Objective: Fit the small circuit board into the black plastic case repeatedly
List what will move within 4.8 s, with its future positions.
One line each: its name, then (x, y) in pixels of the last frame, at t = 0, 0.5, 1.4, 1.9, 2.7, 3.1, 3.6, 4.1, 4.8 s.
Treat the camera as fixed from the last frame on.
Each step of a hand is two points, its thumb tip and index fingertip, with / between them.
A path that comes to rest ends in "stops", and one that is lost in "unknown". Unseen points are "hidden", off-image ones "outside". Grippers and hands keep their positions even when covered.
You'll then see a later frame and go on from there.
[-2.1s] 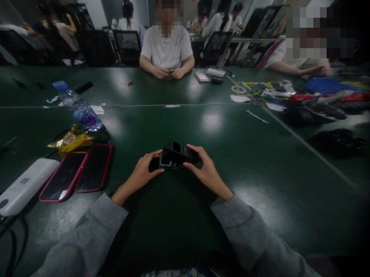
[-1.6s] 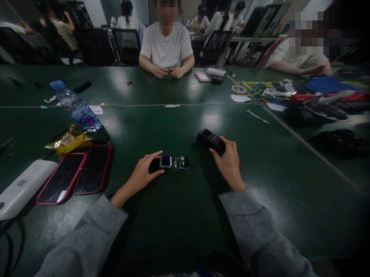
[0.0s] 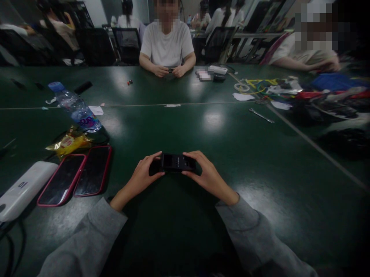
black plastic case: (178, 162) (176, 165) (176, 164) (175, 165) (176, 165) (176, 163) (172, 167) (172, 169) (174, 170)
left hand: (163, 173)/(162, 152) (164, 173)/(164, 153) (163, 175)/(163, 152) (164, 175)/(164, 156) (162, 174)/(162, 153) (162, 172)/(162, 153) (166, 180)/(161, 151) (169, 178)/(163, 152) (171, 182)/(165, 154)
right hand: (185, 172)/(183, 154) (183, 174)/(181, 157) (183, 176)/(182, 155) (183, 174)/(182, 157) (183, 174)/(182, 156) (183, 173)/(182, 155) (179, 176)/(179, 160) (180, 178)/(179, 161) (182, 172)/(184, 158)

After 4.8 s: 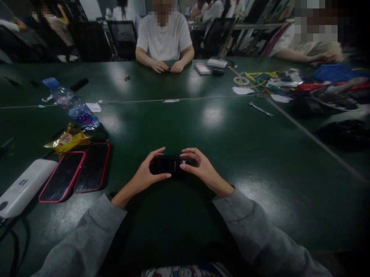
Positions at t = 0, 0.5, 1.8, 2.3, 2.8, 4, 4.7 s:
black plastic case: (173, 165) (175, 162) (176, 159) (179, 157) (188, 147) (205, 141) (178, 154)
left hand: (170, 176)/(164, 149) (164, 163)/(162, 148) (164, 157)/(163, 150) (159, 154)/(163, 150) (163, 162)/(163, 148) (163, 166)/(162, 147) (163, 166)/(160, 147)
right hand: (181, 166)/(183, 152) (183, 161)/(186, 149) (183, 160)/(182, 152) (179, 166)/(182, 151) (190, 154)/(195, 143) (206, 146)/(212, 135) (181, 163)/(181, 146)

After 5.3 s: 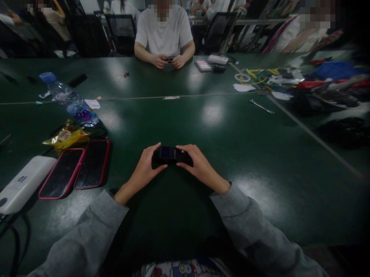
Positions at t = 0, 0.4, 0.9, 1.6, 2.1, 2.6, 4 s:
black plastic case: (173, 155) (174, 155) (173, 155) (209, 133) (205, 138) (179, 148) (173, 153)
right hand: (179, 164)/(176, 147) (178, 164)/(177, 148) (178, 164)/(178, 147) (210, 141)/(218, 130) (207, 144)/(214, 132) (184, 157)/(185, 140) (179, 163)/(179, 145)

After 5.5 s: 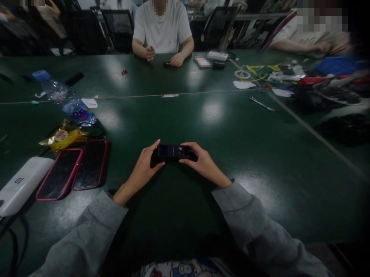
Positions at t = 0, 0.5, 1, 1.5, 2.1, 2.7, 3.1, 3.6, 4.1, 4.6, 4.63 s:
black plastic case: (173, 152) (205, 131) (204, 135) (184, 142) (173, 152) (173, 152) (173, 151) (211, 127) (214, 132) stops
left hand: (163, 163)/(159, 140) (161, 161)/(156, 140) (160, 161)/(156, 140) (160, 161)/(156, 140) (165, 165)/(160, 140) (163, 164)/(164, 144) (161, 161)/(157, 139) (160, 161)/(158, 140) (158, 160)/(155, 140) (156, 157)/(154, 140) (156, 157)/(154, 140)
right hand: (181, 161)/(181, 146) (207, 139)/(216, 129) (204, 142)/(214, 128) (191, 152)/(195, 135) (181, 162)/(179, 145) (181, 161)/(179, 144) (182, 161)/(180, 144) (210, 138)/(219, 124) (215, 138)/(223, 128) stops

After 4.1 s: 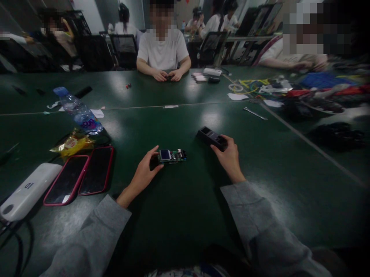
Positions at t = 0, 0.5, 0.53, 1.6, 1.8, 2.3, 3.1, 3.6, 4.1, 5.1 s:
black plastic case: (212, 139) (212, 139) (212, 139) (185, 144) (177, 150) (175, 152) (172, 157) stops
left hand: (162, 165)/(158, 146) (160, 163)/(158, 146) (160, 163)/(157, 146) (159, 162)/(153, 144) (160, 162)/(154, 144) (162, 163)/(154, 144) (159, 157)/(154, 145) (163, 161)/(158, 147) (163, 160)/(160, 151) (163, 157)/(163, 153)
right hand: (213, 145)/(221, 135) (211, 145)/(222, 135) (211, 145)/(222, 135) (192, 154)/(194, 138) (184, 159)/(184, 142) (182, 161)/(182, 144) (178, 166)/(179, 149) (183, 159)/(182, 149) (184, 158)/(181, 149) (179, 163)/(179, 148)

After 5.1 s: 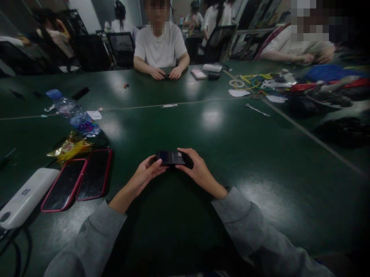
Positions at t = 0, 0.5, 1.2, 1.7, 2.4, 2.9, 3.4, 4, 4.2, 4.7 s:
black plastic case: (171, 158) (191, 142) (216, 137) (213, 138) (178, 152) (178, 154) (174, 156) (173, 158) stops
left hand: (162, 160)/(162, 155) (156, 155)/(162, 154) (154, 155)/(160, 152) (153, 155)/(159, 152) (153, 154)/(161, 152) (155, 155)/(161, 153) (159, 159)/(162, 153) (162, 160)/(160, 154) (161, 159)/(160, 154) (161, 162)/(160, 154)
right hand: (179, 166)/(179, 150) (194, 152)/(199, 138) (217, 143)/(225, 134) (215, 144)/(222, 135) (183, 160)/(185, 145) (181, 163)/(184, 147) (179, 166)/(180, 151) (182, 164)/(191, 140) (177, 167)/(176, 149) (178, 167)/(176, 152)

